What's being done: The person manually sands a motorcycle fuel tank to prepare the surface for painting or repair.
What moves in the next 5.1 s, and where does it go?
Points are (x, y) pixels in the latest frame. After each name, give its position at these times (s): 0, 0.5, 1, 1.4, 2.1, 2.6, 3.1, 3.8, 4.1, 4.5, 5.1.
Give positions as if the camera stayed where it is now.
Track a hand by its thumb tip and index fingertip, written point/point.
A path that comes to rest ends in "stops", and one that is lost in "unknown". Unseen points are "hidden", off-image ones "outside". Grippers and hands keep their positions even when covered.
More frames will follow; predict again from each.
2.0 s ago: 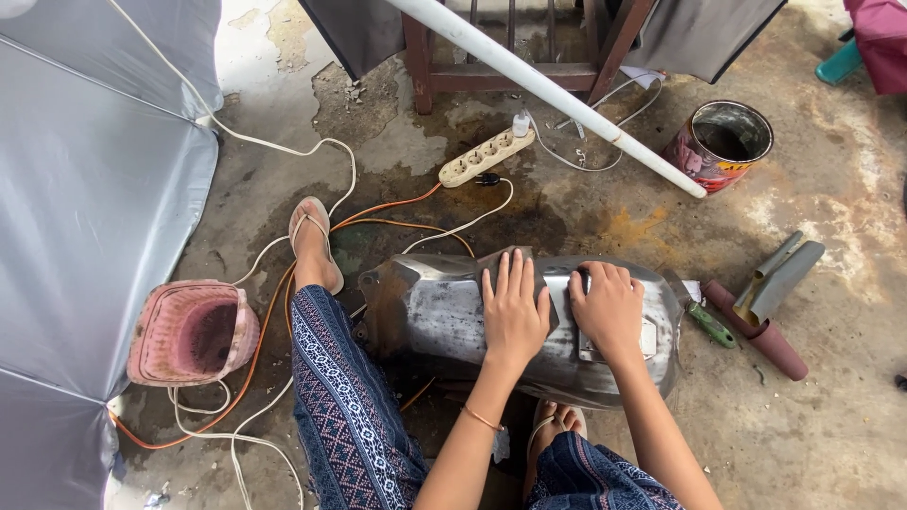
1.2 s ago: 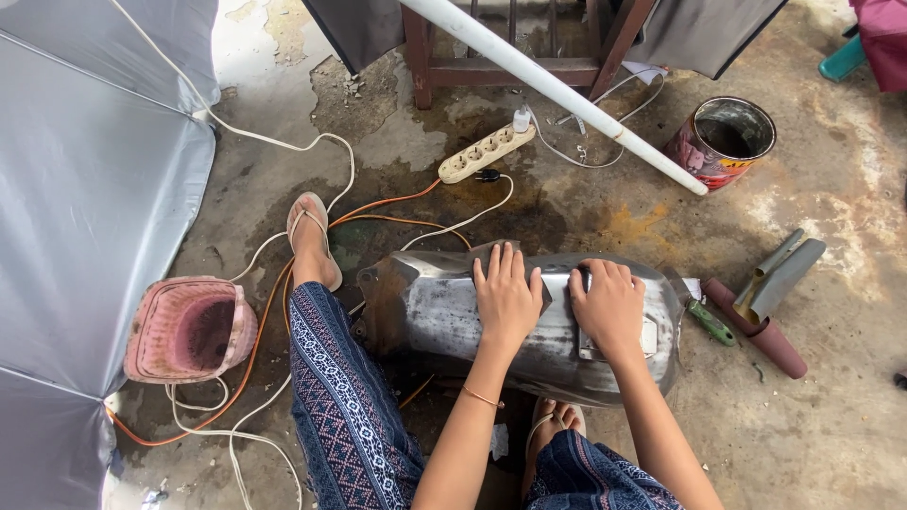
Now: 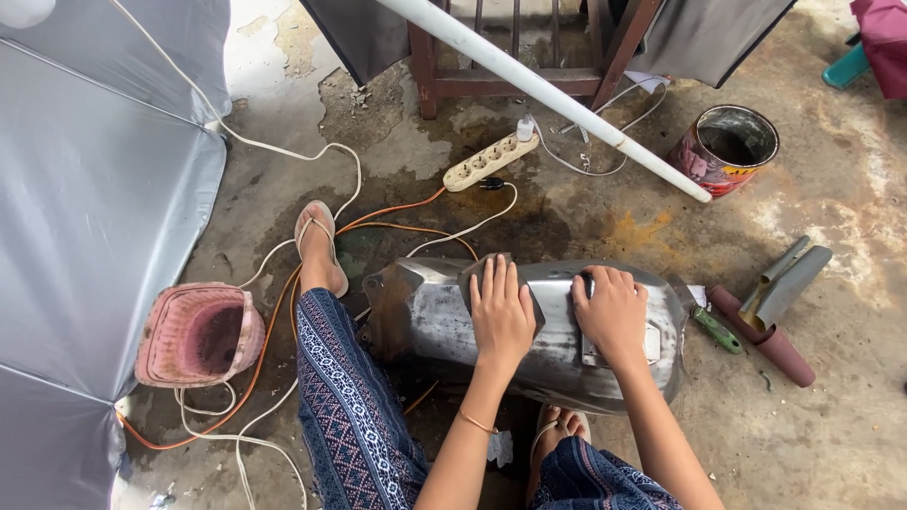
dark gray sandpaper sheet: (502, 295) (492, 294) (487, 306) (495, 299) (501, 308) (506, 287) (506, 291) (503, 287) (503, 287) (505, 287) (506, 294)
left hand: (526, 286)/(513, 265) (517, 283)/(503, 265) (511, 296)/(494, 273) (521, 292)/(504, 268) (528, 302)/(512, 275) (534, 272)/(517, 260) (532, 282)/(517, 264) (530, 272)/(514, 258) (528, 276)/(512, 261) (530, 274)/(513, 259) (534, 288)/(515, 268)

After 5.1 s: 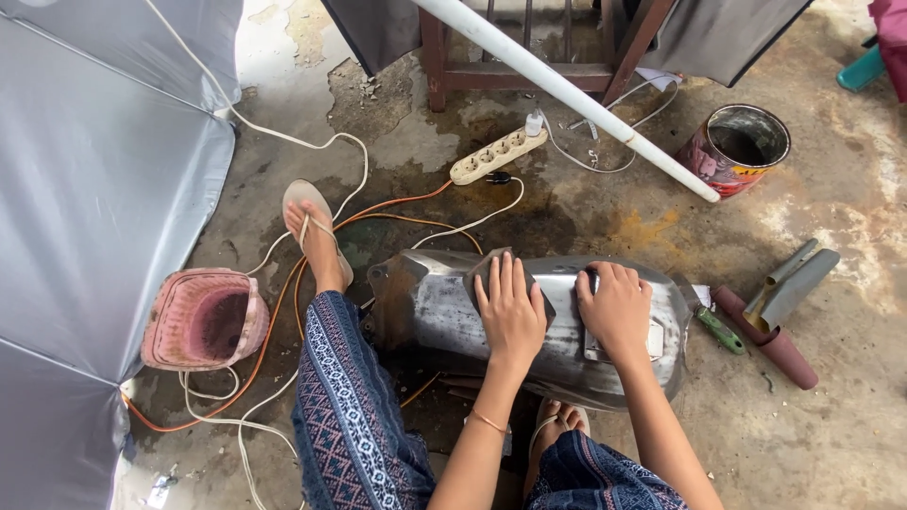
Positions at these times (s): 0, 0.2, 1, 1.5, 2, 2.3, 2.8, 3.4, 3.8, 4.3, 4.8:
dark gray sandpaper sheet: (509, 289) (509, 283) (509, 277) (510, 278) (511, 278) (511, 279) (521, 268) (511, 286) (510, 287) (499, 301) (496, 282)
left hand: (537, 283)/(519, 263) (537, 275)/(521, 257) (539, 265)/(520, 255) (539, 264)/(520, 254) unknown

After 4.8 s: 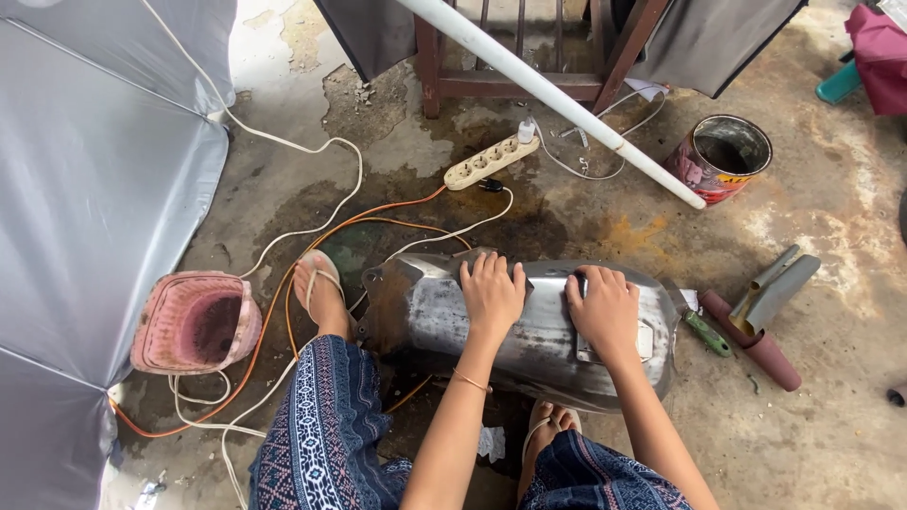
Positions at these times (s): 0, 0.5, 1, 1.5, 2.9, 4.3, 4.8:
dark gray sandpaper sheet: (492, 279) (501, 287) (511, 295) (509, 279) (507, 288) (511, 289) (510, 279)
left hand: (521, 265)/(504, 261) (528, 278)/(510, 262) (540, 292)/(522, 268) (539, 267)/(519, 257) (536, 281)/(517, 263) (541, 289)/(524, 264) (541, 271)/(521, 256)

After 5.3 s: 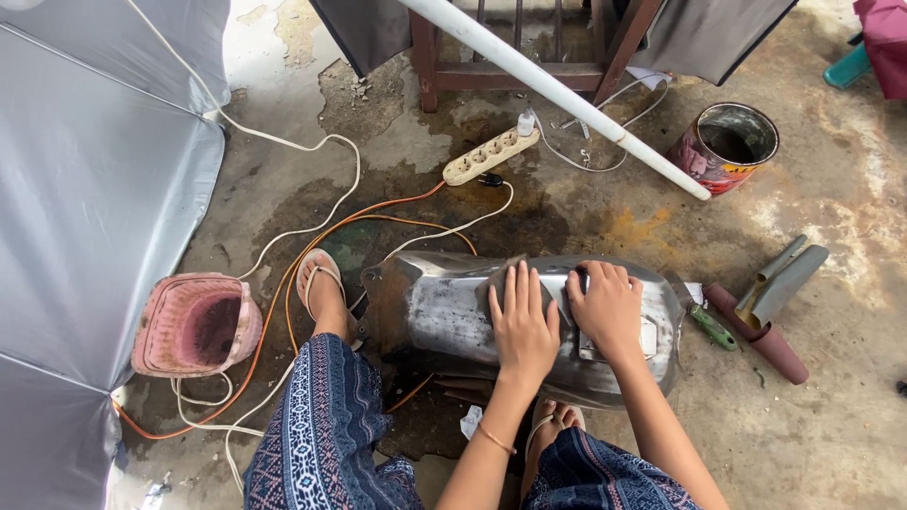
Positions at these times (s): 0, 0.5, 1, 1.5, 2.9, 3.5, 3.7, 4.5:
dark gray sandpaper sheet: (522, 300) (511, 279) (509, 293) (502, 285) (523, 273) (522, 300) (521, 285) (517, 288)
left hand: (553, 300)/(534, 272) (548, 273)/(528, 259) (542, 295)/(524, 267) (534, 281)/(514, 262) (558, 266)/(535, 256) (555, 301)/(539, 271) (554, 279)/(535, 262) (549, 287)/(532, 261)

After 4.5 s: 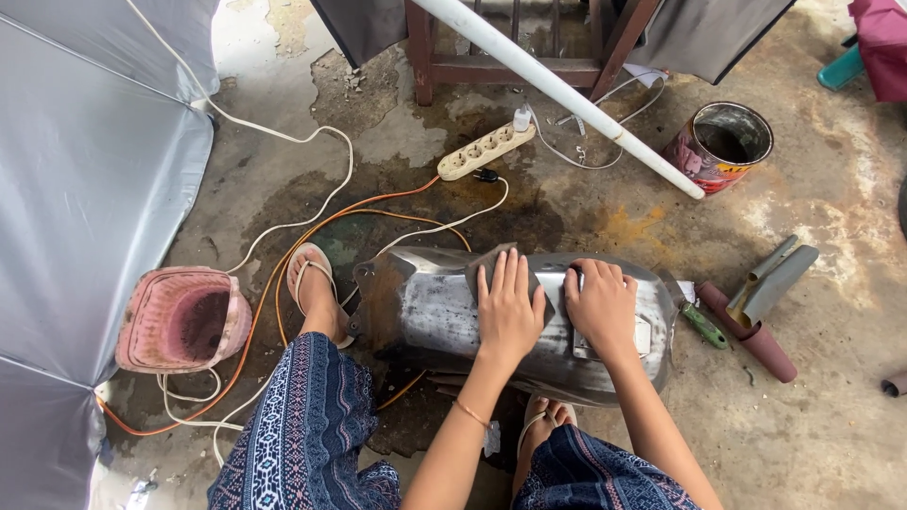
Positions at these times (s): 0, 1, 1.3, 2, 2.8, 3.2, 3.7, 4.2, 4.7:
dark gray sandpaper sheet: (509, 286) (508, 300) (507, 280) (495, 317) (493, 300) (492, 287) (506, 299) (507, 285) (508, 298)
left hand: (542, 285)/(524, 259) (544, 300)/(523, 270) (544, 268)/(515, 262) (527, 303)/(512, 287) (517, 276)/(510, 264) (520, 276)/(500, 249) (538, 293)/(517, 264) (540, 275)/(518, 256) (540, 291)/(519, 265)

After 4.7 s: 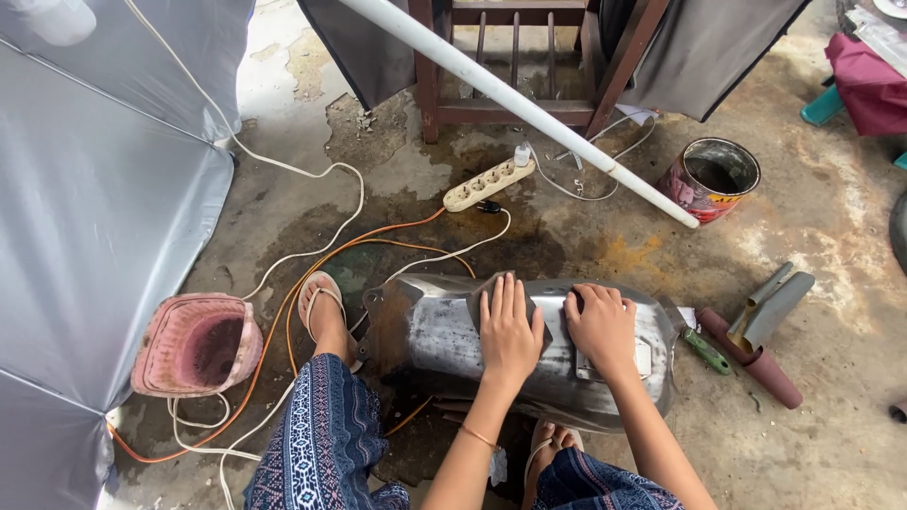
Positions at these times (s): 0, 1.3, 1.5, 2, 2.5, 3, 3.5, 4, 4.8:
dark gray sandpaper sheet: (509, 315) (522, 298) (523, 296) (514, 314) (512, 299) (522, 313) (526, 300) (521, 307) (518, 319)
left hand: (539, 307)/(519, 283) (555, 292)/(542, 279) (552, 286)/(541, 275) (540, 307)/(526, 283) (540, 286)/(526, 277) (552, 309)/(542, 284) (556, 291)/(547, 277) (550, 302)/(540, 281) (545, 317)/(529, 287)

